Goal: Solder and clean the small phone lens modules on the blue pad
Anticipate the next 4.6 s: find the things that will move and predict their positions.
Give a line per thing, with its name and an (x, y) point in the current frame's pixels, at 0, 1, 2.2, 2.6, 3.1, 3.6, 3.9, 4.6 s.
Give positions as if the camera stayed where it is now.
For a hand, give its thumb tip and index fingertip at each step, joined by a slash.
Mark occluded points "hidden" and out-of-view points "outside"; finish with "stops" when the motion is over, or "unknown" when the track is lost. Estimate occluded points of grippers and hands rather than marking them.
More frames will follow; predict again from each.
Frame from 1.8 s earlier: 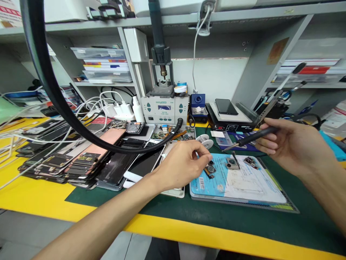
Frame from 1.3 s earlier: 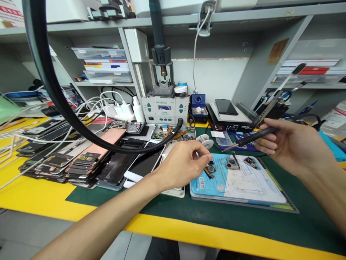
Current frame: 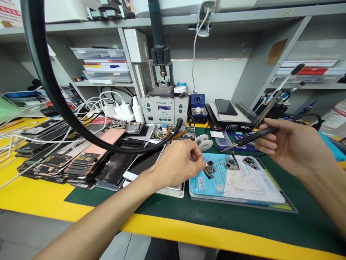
small phone lens module: (209, 170) (209, 170) (211, 168) (212, 168) (212, 166) (213, 164) stops
left hand: (201, 162)/(200, 165) (203, 162)/(204, 166) (208, 160)/(208, 165) (210, 159)/(209, 162) (210, 159)/(211, 161) (211, 156)/(211, 159) stops
right hand: (262, 121)/(266, 129) (262, 121)/(266, 129) (263, 121)/(267, 129) (264, 120)/(269, 129) (264, 121)/(267, 129) (263, 121)/(267, 129) (264, 121)/(268, 128) (268, 119)/(275, 127)

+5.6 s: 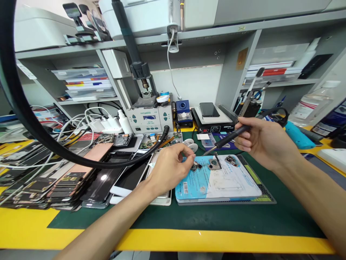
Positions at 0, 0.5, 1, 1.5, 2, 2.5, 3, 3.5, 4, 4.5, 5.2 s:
right hand: (237, 119)/(241, 127) (239, 118)/(242, 126) (240, 117)/(243, 125) (239, 117)/(242, 126) (239, 119)/(240, 130) (240, 121)/(240, 130) (242, 121)/(240, 130) (243, 124)/(240, 130) (243, 126)/(241, 132) stops

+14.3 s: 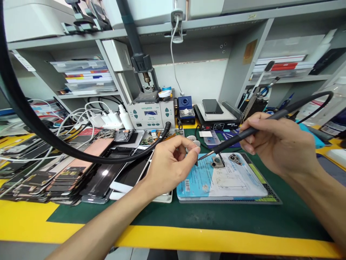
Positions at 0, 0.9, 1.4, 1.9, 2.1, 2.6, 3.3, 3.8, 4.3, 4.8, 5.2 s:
right hand: (247, 122)/(248, 130) (250, 120)/(250, 128) (247, 121)/(249, 129) (244, 122)/(245, 133) (243, 122)/(244, 134) (244, 123)/(243, 134) (245, 121)/(244, 132) (248, 119)/(245, 132) (251, 116)/(248, 129) (249, 118)/(246, 131) (245, 119)/(244, 132)

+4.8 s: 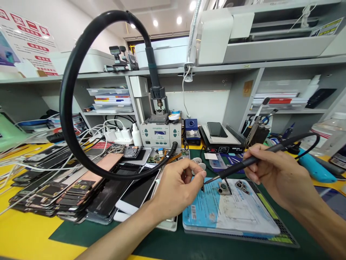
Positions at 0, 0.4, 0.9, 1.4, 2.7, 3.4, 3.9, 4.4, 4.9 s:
black soldering iron: (248, 162) (246, 164) (246, 164) (248, 162) (243, 166) (256, 157) (243, 146) (245, 166) (248, 170)
left hand: (204, 173)/(201, 179) (204, 173)/(200, 179) (203, 174)/(200, 180) (204, 175)/(201, 180) (203, 175)/(201, 179) (207, 176)/(203, 182) (203, 172)/(201, 178) (211, 166)/(207, 168) (214, 168)/(210, 171)
right hand: (251, 149)/(249, 160) (248, 150)/(248, 161) (247, 150)/(247, 162) (249, 149)/(250, 158) (242, 154)/(244, 163) (256, 144)/(257, 154) (245, 140)/(240, 142) (222, 170)/(218, 160) (221, 172)/(220, 166)

